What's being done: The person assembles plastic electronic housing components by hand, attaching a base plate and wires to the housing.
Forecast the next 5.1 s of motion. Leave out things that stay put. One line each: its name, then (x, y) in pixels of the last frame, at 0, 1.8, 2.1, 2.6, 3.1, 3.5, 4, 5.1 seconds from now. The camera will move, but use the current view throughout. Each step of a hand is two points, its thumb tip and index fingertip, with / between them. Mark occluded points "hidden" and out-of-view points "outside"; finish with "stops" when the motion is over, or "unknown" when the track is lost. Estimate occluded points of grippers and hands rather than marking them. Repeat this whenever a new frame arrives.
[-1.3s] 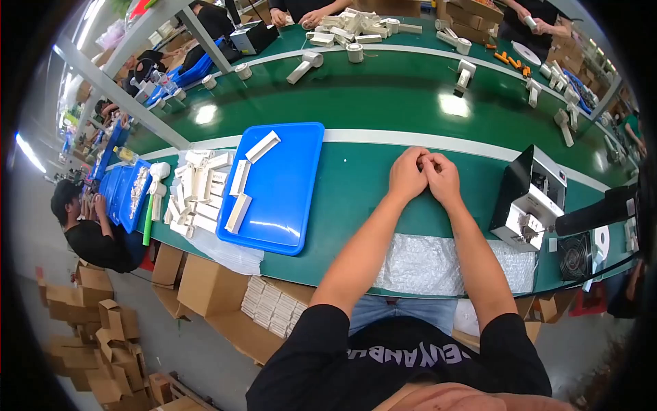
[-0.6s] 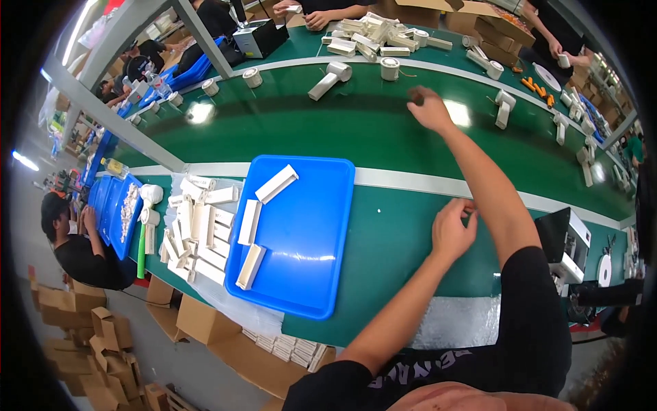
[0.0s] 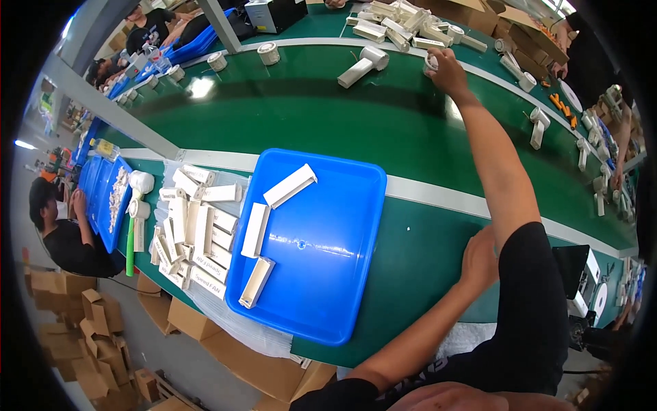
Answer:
round white fan head with wire: (432, 63) (489, 233) (474, 212) (480, 247) (494, 272) (495, 288) (496, 268) (491, 266)
long white plastic handle housing: (291, 186) (518, 287) (487, 284) (529, 284) (538, 238) (527, 240) (523, 248) (510, 255)
left hand: (507, 242)/(503, 230) (486, 207)/(482, 202) (463, 184)/(466, 180) (472, 220)/(477, 213) (486, 251)/(492, 240) (492, 265)/(499, 254) (502, 266)/(492, 241) (495, 263)/(489, 240)
right hand: (429, 69)/(430, 50) (517, 286)/(532, 256) (487, 292)/(488, 270) (550, 279)/(537, 258) (551, 241)/(551, 222) (545, 240)/(536, 223) (525, 253)/(538, 233) (505, 265)/(521, 241)

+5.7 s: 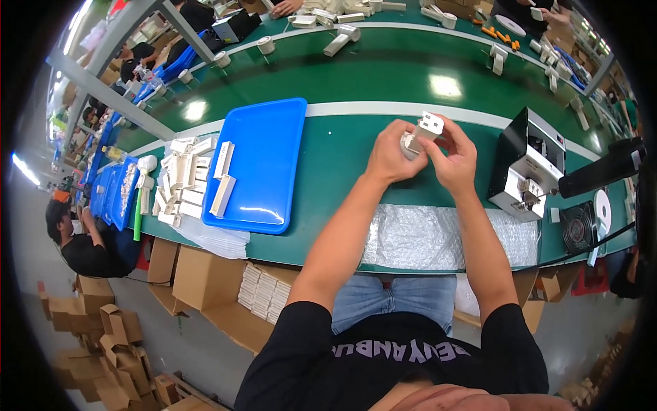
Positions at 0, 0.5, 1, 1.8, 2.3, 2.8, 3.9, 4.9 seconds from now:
round white fan head with wire: (411, 145) (425, 148) (419, 155) (427, 148) (428, 233) (435, 237) stops
long white plastic handle housing: (424, 133) (444, 124) (434, 126) (456, 119) (450, 216) (458, 224) (470, 227) (460, 222)
black electric screwdriver: (602, 171) (602, 171) (602, 171) (602, 171) (602, 171) (615, 195) (562, 202) (587, 215)
left hand: (426, 151)/(415, 133) (440, 149)/(423, 125) (428, 153)/(426, 144) (421, 113)/(424, 114) (425, 214)/(424, 212) (432, 221)/(434, 218) stops
right hand: (423, 141)/(431, 114) (445, 126)/(454, 103) (435, 129)/(441, 108) (463, 132)/(481, 102) (577, 169)/(620, 182) unknown

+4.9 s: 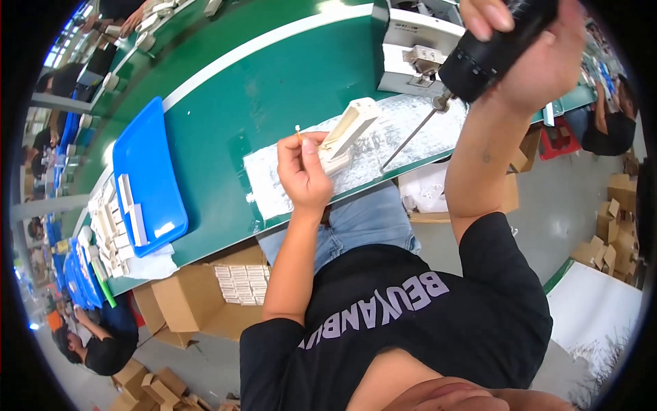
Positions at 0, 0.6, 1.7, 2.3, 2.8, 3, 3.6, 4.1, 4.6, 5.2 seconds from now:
black electric screwdriver: (500, 43) (487, 14) (510, 21) (474, 13) (473, 11) (471, 11) (500, 18) (504, 23) (495, 30) (497, 32)

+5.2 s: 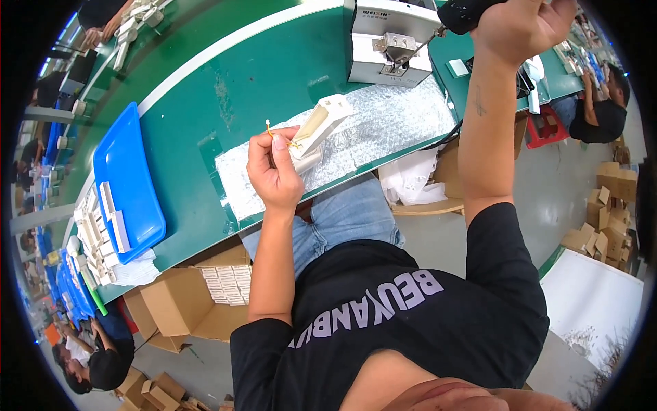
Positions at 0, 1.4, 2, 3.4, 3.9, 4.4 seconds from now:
round white fan head with wire: (306, 157) (306, 158) (305, 158) (306, 157) (304, 158) (295, 150)
long white plastic handle housing: (320, 125) (320, 125) (322, 125) (315, 125) (313, 122) (333, 114)
black electric screwdriver: (469, 10) (481, 15) (481, 13) (481, 41) (488, 28) outside
left hand: (279, 137)/(288, 141) (282, 138)/(285, 139) (281, 138)/(284, 139) (280, 139)/(285, 138) (279, 138)/(286, 138) (297, 134)/(301, 133)

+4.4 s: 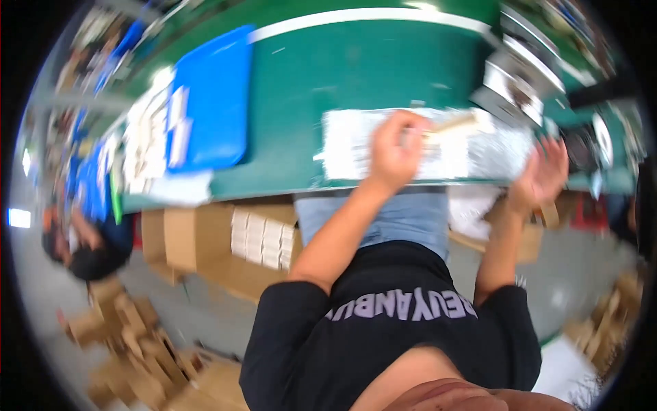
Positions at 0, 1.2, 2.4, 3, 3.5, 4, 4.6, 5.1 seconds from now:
round white fan head with wire: (419, 142) (344, 123) (338, 117) stops
long white plastic handle housing: (457, 126) (384, 93) (379, 91) stops
thin metal rod: hidden hidden hidden hidden (249, 67) (409, 192) (430, 200) (465, 208)
left hand: (418, 128)/(421, 128) (370, 128)/(357, 100) unknown
right hand: (533, 148)/(560, 142) (414, 128)/(419, 95) (396, 133)/(392, 112) (403, 138)/(401, 120) (426, 258)/(415, 257) (430, 238)/(420, 231) (428, 250)/(419, 247) (481, 204)/(469, 191)

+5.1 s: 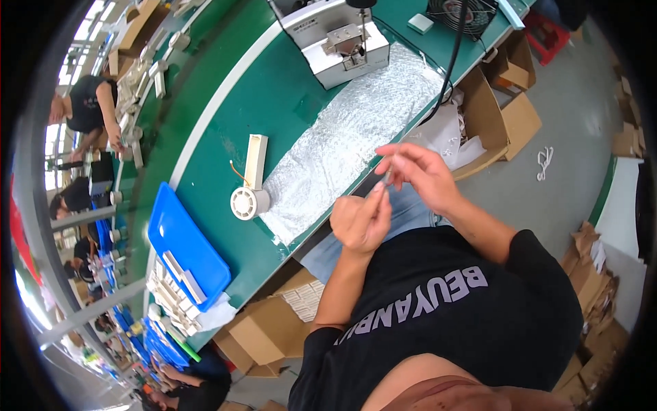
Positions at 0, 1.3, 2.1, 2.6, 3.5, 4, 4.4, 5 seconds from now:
thin metal rod: (389, 175) (386, 94) (409, 80) (403, 74) (401, 75) (383, 92) (399, 78) (370, 102)
left hand: (380, 191)/(381, 185) (357, 170)/(355, 161) (360, 168)/(358, 161) (357, 167)/(358, 160) (360, 162)/(362, 157) stops
right hand: (397, 159)/(381, 159) (376, 74)/(353, 78) (396, 64)/(370, 72) (396, 62)/(372, 73) (386, 65)/(372, 77) (373, 75)/(352, 88) (381, 61)/(362, 79) (355, 81)/(335, 91)

